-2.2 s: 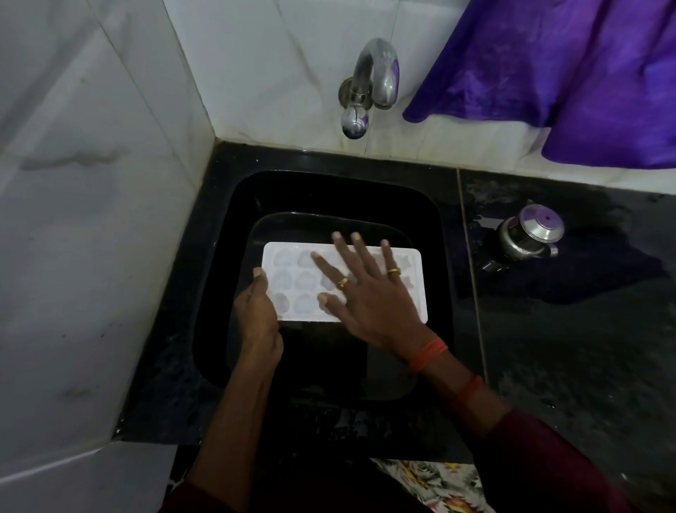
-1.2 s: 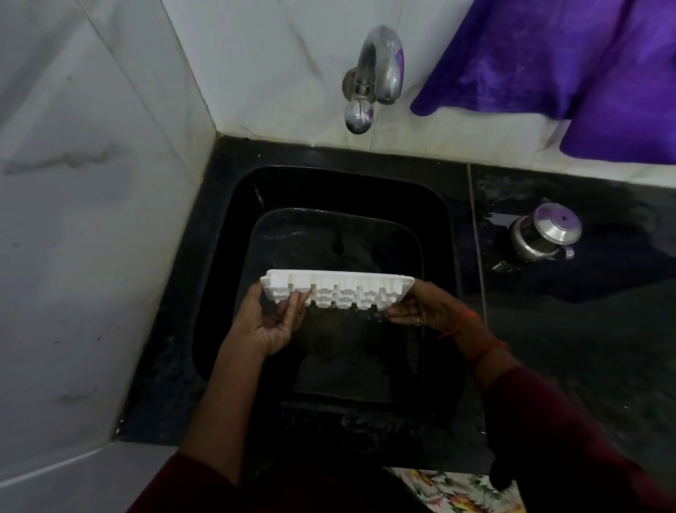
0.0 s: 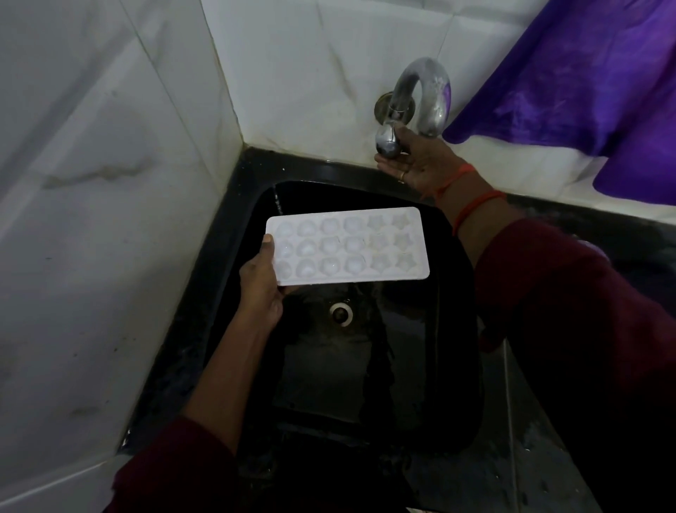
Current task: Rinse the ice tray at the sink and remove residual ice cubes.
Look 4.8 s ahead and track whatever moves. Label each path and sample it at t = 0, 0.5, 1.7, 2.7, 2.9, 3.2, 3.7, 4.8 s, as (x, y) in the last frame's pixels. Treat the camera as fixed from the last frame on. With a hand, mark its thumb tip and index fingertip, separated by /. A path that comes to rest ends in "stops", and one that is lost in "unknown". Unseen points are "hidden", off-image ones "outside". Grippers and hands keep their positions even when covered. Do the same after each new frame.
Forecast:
white plastic ice tray: (346, 246) (347, 242) (363, 226) (404, 223) (421, 223) (430, 248) (408, 263) (390, 255)
left hand: (272, 236)/(288, 243) (276, 232)/(290, 239) (299, 217)/(311, 221) (337, 220)/(347, 225) (354, 221)/(363, 231) (363, 233)/(371, 241) (345, 241)/(357, 251) (330, 227)/(347, 242)
right hand: (393, 136)/(391, 144) (389, 132)/(388, 145) (380, 210)/(402, 178) (441, 218)/(455, 184) (455, 220)/(472, 185) (427, 247)/(444, 215) (363, 280)/(364, 239) (432, 225)/(424, 219)

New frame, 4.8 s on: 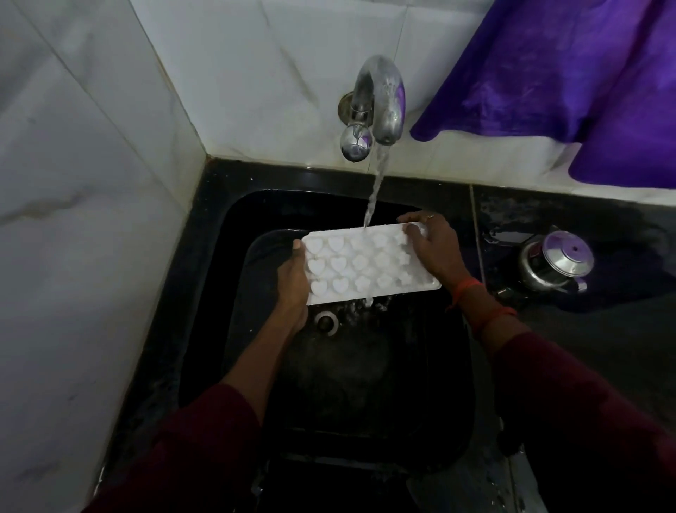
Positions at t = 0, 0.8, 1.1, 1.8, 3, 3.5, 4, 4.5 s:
white plastic ice tray: (368, 262) (378, 255) (375, 255) (299, 267) (271, 282) (296, 307) (301, 289) (317, 292)
left hand: (300, 239)/(322, 252) (305, 244)/(326, 255) (305, 245)/(327, 254) (277, 243)/(282, 269) (247, 264)/(257, 287) (208, 277)/(239, 303) (181, 265)/(240, 261) (186, 252)/(226, 234)
right hand: (408, 227)/(399, 222) (341, 250)/(344, 216) (338, 249)/(353, 215) (402, 156)/(390, 174) (393, 230)/(385, 229) (370, 271)/(360, 277) (409, 271)/(390, 254) (420, 307)/(415, 291)

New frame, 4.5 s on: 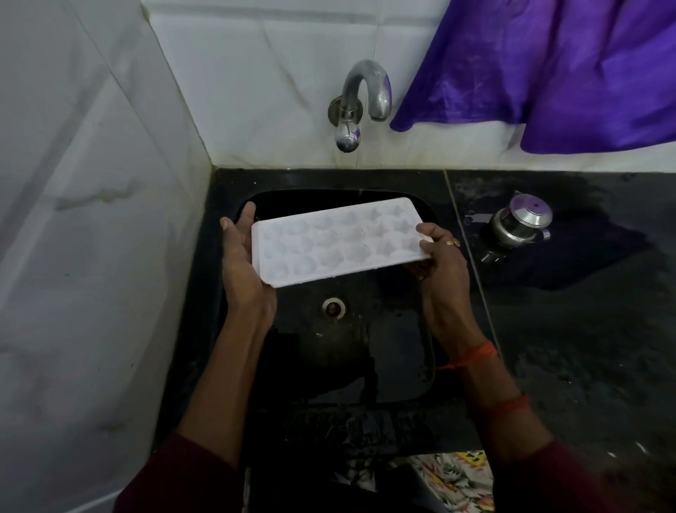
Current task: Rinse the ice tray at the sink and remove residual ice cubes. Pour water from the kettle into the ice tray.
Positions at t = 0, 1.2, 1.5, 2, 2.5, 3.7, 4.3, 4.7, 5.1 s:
white plastic ice tray: (339, 241) (554, 291) (560, 287) stops
small steel kettle with lid: (522, 221) (522, 221) (522, 221) (522, 221) (523, 219) (634, 223) (654, 270) (648, 282) (647, 285)
left hand: (228, 223)/(255, 211) (487, 257)/(499, 274) (520, 250)/(487, 256) (493, 257)/(492, 256) (487, 259)/(480, 256) (492, 262)/(498, 260) (490, 261)/(488, 260) stops
right hand: (421, 249)/(416, 234) (604, 308)/(607, 292) (602, 302)/(606, 291) (586, 259)/(581, 251) (547, 218)/(535, 240) outside/(666, 251) outside outside outside

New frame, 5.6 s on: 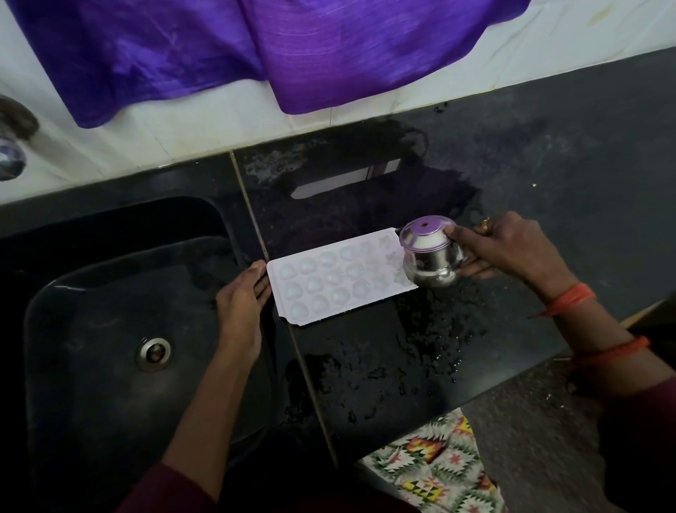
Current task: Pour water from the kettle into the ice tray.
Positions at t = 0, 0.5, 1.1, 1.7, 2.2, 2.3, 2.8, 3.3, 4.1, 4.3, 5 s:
small steel kettle with lid: (431, 251) (432, 252) (433, 251) (436, 250) (437, 252) (437, 250) (442, 253) (447, 266) (452, 270) (453, 271) (449, 260)
right hand: (445, 225)/(458, 254) (442, 224)/(461, 253) (438, 221)/(464, 249) (440, 217)/(470, 245) (440, 217)/(473, 248) (444, 216)/(470, 248) (456, 227)/(478, 262) (452, 236)/(488, 266) (453, 243)/(492, 267) (454, 244)/(494, 264) (464, 236)/(484, 270)

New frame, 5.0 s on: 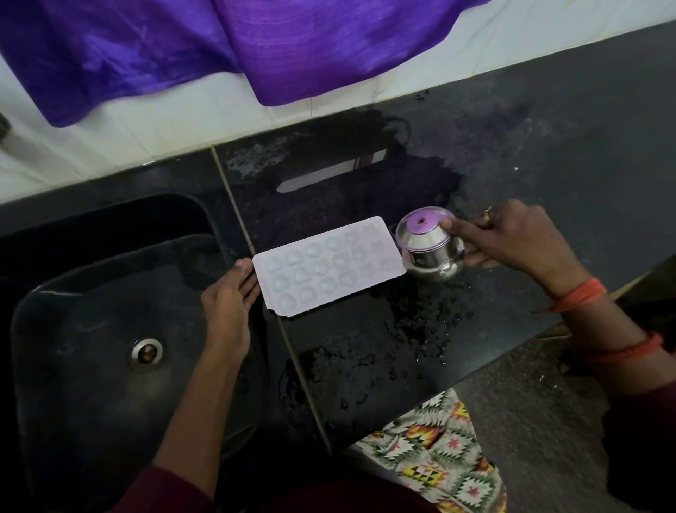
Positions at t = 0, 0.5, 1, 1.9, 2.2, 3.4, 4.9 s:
small steel kettle with lid: (430, 243) (435, 265) (436, 270) (430, 259) (419, 262) (419, 266) (415, 239)
right hand: (443, 219)/(465, 251) (435, 246)/(480, 263) (431, 249)/(474, 263) (439, 236)/(471, 264) (421, 243)/(457, 264) (414, 252)/(451, 257) (407, 220)/(446, 223)

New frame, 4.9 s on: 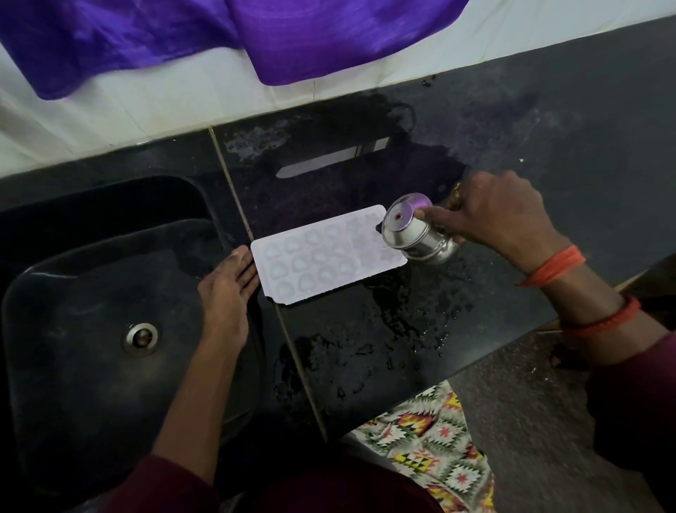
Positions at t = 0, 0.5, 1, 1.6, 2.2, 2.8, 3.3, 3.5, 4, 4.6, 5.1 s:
small steel kettle with lid: (418, 228) (417, 231) (414, 227) (402, 213) (404, 211) (404, 210) (391, 202) (386, 202) stops
right hand: (412, 208)/(451, 213) (409, 212)/(443, 210) (411, 205)/(444, 214) (395, 188)/(436, 193) (397, 186)/(443, 189) (399, 187)/(447, 191) (391, 180)/(432, 181) (384, 181)/(422, 184) (378, 184)/(416, 179) stops

